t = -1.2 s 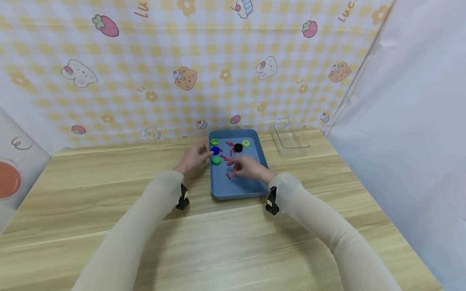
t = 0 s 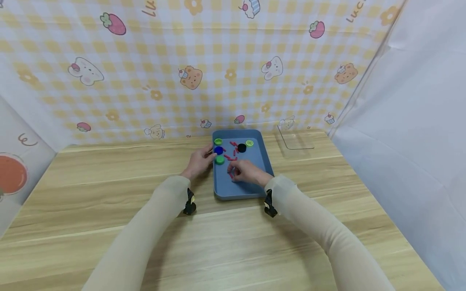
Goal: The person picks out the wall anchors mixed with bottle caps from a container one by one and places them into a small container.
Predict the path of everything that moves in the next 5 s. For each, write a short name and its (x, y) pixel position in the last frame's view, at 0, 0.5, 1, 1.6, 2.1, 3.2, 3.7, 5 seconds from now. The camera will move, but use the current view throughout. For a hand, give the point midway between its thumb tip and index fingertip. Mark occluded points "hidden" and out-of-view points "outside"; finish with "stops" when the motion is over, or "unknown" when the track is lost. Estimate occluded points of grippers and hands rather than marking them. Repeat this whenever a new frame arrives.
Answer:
red wall anchor: (232, 175) (232, 174) (236, 161) (273, 135) (293, 137) (288, 151) stops
right hand: (227, 177) (227, 177) (232, 162) (269, 136) (287, 137) (288, 139) (272, 133) (237, 156)

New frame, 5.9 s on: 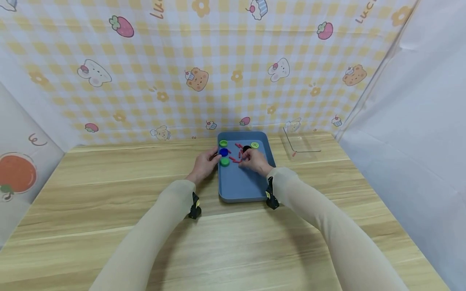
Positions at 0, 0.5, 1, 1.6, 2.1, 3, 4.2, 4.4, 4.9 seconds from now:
red wall anchor: (240, 162) (240, 162) (240, 162) (241, 161) (241, 161) (243, 157) (276, 137) (286, 137) (301, 140)
right hand: (238, 163) (239, 163) (238, 163) (239, 163) (239, 164) (241, 160) (269, 139) (279, 138) (295, 142)

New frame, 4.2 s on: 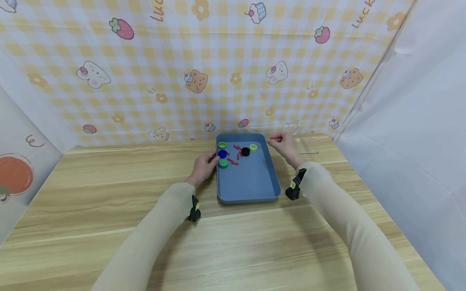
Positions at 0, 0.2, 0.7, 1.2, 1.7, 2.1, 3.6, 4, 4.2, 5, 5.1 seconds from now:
red wall anchor: (275, 139) (284, 139) (299, 142) (300, 144) (300, 145) hidden hidden hidden (301, 158) stops
right hand: (267, 140) (277, 140) (294, 144) (295, 145) (296, 148) (296, 148) (238, 151) (235, 159) (234, 160) (231, 163) (230, 163)

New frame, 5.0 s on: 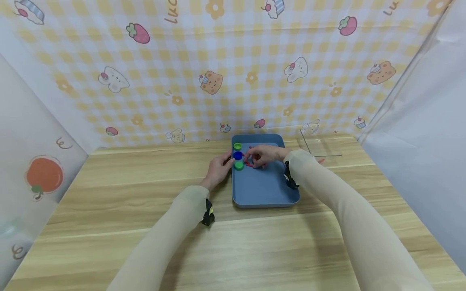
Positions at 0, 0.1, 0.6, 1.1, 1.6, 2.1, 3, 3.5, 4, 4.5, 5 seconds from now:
red wall anchor: (250, 165) (250, 165) (250, 165) (250, 165) (250, 164) (250, 162) (248, 152) (263, 134) (290, 130) (318, 138) (324, 144)
right hand: (246, 165) (246, 165) (247, 165) (246, 165) (246, 166) (247, 166) (247, 156) (261, 138) (287, 132) (314, 139) (322, 145)

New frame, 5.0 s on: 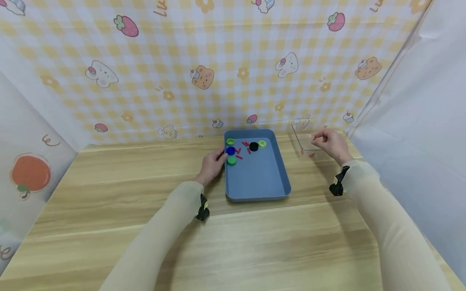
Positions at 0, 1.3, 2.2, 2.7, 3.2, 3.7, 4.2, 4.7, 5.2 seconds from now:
red wall anchor: (315, 139) (306, 148) stops
red wall anchor: (239, 157) (239, 157) (239, 157) (239, 157) (239, 157) (240, 156) (240, 156) (240, 155) (245, 146)
right hand: (313, 140) (250, 134) (238, 155) (237, 156) (237, 157) (236, 157) (236, 158) (236, 158) (241, 148)

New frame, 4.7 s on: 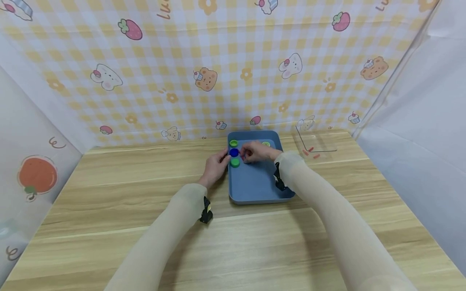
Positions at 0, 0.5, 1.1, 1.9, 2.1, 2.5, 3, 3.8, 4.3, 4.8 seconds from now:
red wall anchor: (243, 157) (248, 148) (262, 133) (303, 129) (312, 131) (320, 133) (321, 135) (315, 151) stops
right hand: (240, 160) (245, 149) (259, 134) (302, 130) (310, 132) (318, 134) (320, 136) (321, 140) (312, 132) (272, 126)

